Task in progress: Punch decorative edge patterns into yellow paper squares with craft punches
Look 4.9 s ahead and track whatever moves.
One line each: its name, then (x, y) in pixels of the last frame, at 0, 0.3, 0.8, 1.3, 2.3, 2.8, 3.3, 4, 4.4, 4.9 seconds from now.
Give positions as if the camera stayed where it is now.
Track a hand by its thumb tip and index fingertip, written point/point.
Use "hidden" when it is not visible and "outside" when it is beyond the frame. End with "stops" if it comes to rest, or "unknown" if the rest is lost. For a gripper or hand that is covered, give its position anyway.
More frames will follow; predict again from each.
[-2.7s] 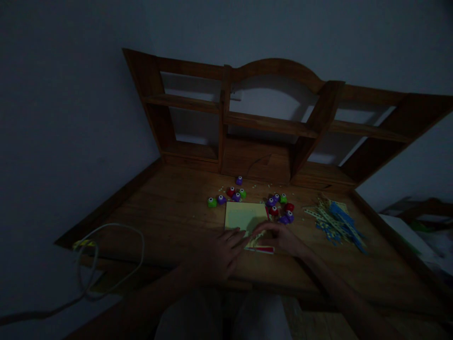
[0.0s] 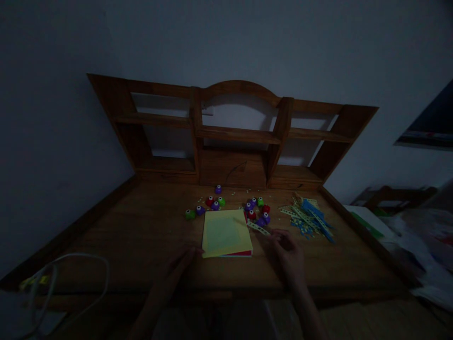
punched yellow paper strip: (258, 229) (256, 232) (263, 227) (270, 223) (272, 224) (269, 234) (268, 233) (266, 237) (264, 238) (263, 242)
right hand: (271, 236)/(273, 233) (271, 237)/(269, 234) (274, 236)/(269, 233) (276, 240)/(272, 229) (271, 238)/(271, 233) (270, 238)/(271, 233) (269, 239)/(271, 230) (268, 240)/(267, 236) (266, 239)/(265, 237) (272, 246)/(274, 231)

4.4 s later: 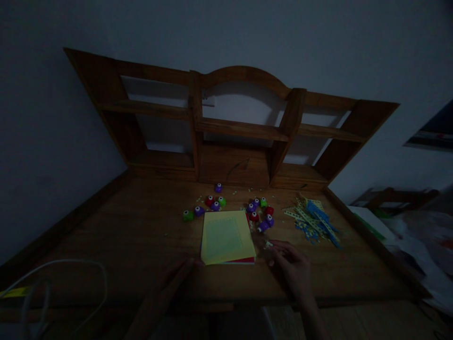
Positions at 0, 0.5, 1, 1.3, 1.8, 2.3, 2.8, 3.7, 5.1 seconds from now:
small yellow paper square: (224, 235) (224, 235) (224, 235) (224, 235) (225, 231) (232, 243) (227, 235) stops
left hand: (193, 262)/(199, 264) (192, 266)/(197, 263) (195, 268)/(201, 265) (205, 260)/(211, 261) (236, 252)/(239, 243) (213, 280)/(228, 266) (218, 251)/(224, 245) (228, 246)/(223, 247) (232, 253)/(219, 244)
right hand: (271, 247)/(270, 243) (280, 256)/(281, 238) unknown

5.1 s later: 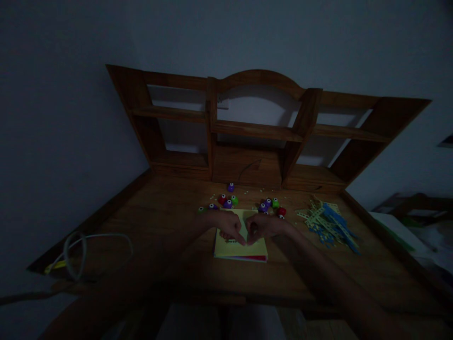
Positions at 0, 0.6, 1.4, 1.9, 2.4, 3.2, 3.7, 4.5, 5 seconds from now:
left hand: (245, 249)/(232, 241) (244, 248)/(233, 239) (226, 250)/(234, 236) (239, 242)/(242, 231) (238, 261)/(246, 245) (232, 262)/(247, 250) (218, 261)/(235, 249) (221, 271)/(238, 248) (225, 268)/(238, 248)
right hand: (249, 246)/(251, 237) (247, 245)/(251, 236) (259, 250)/(257, 235) (260, 248)/(257, 235) (261, 249)/(256, 235) (258, 265)/(246, 247) (260, 267)/(248, 248) (256, 269)/(242, 254) (268, 267)/(254, 250)

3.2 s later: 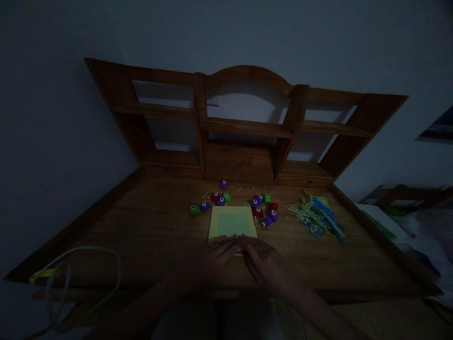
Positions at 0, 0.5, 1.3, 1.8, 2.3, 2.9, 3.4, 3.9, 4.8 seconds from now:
left hand: (225, 257)/(239, 245) (210, 258)/(227, 245) (214, 266)/(230, 243) (217, 263)/(230, 243) (233, 265)/(244, 245) (207, 266)/(221, 244) (215, 261)/(228, 241) (225, 261)/(237, 242) (204, 267)/(220, 244)
right hand: (250, 258)/(238, 242) (251, 260)/(239, 243) (248, 263)/(234, 249) (259, 260)/(246, 244) (254, 260)/(246, 251) (250, 261)/(245, 250) (250, 258)/(244, 240) (252, 256)/(244, 239) (252, 255)/(248, 242)

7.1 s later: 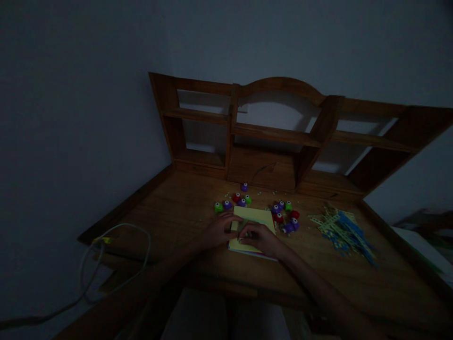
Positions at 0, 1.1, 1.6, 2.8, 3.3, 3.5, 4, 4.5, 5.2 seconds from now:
punched yellow paper strip: (244, 239) (244, 237) (245, 237) (245, 242) (244, 243) (245, 244) (246, 242) (248, 247) (252, 254)
right hand: (240, 242)/(240, 239) (240, 241)/(239, 242) (239, 241)/(240, 241) (246, 248)/(243, 244) (243, 244)/(243, 243) (248, 249)/(246, 247) (250, 245)/(248, 242) (254, 250)/(252, 247) (259, 252)/(256, 249)

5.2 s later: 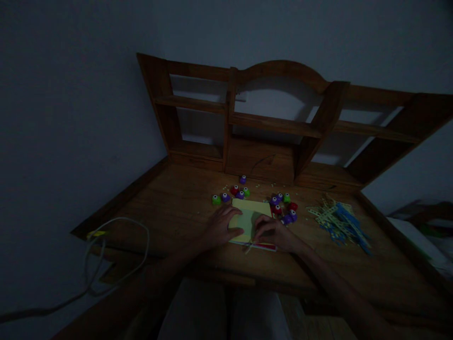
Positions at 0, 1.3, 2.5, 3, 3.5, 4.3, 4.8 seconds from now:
small yellow paper square: (246, 221) (249, 223) (255, 218) (256, 217) (256, 222) stops
punched yellow paper strip: (251, 246) (256, 247) (360, 237) stops
left hand: (244, 232)/(245, 215) (244, 231)/(245, 216) (264, 242)/(263, 233) (256, 236)/(261, 235) (251, 230)/(254, 229) (252, 234)/(248, 234) (254, 235)/(248, 234)
right hand: (258, 243)/(255, 241) (268, 242)/(264, 243) (369, 247)/(369, 243) (291, 263)/(286, 264) (273, 240)/(266, 235) (261, 234)/(262, 235) (261, 232)/(262, 234)

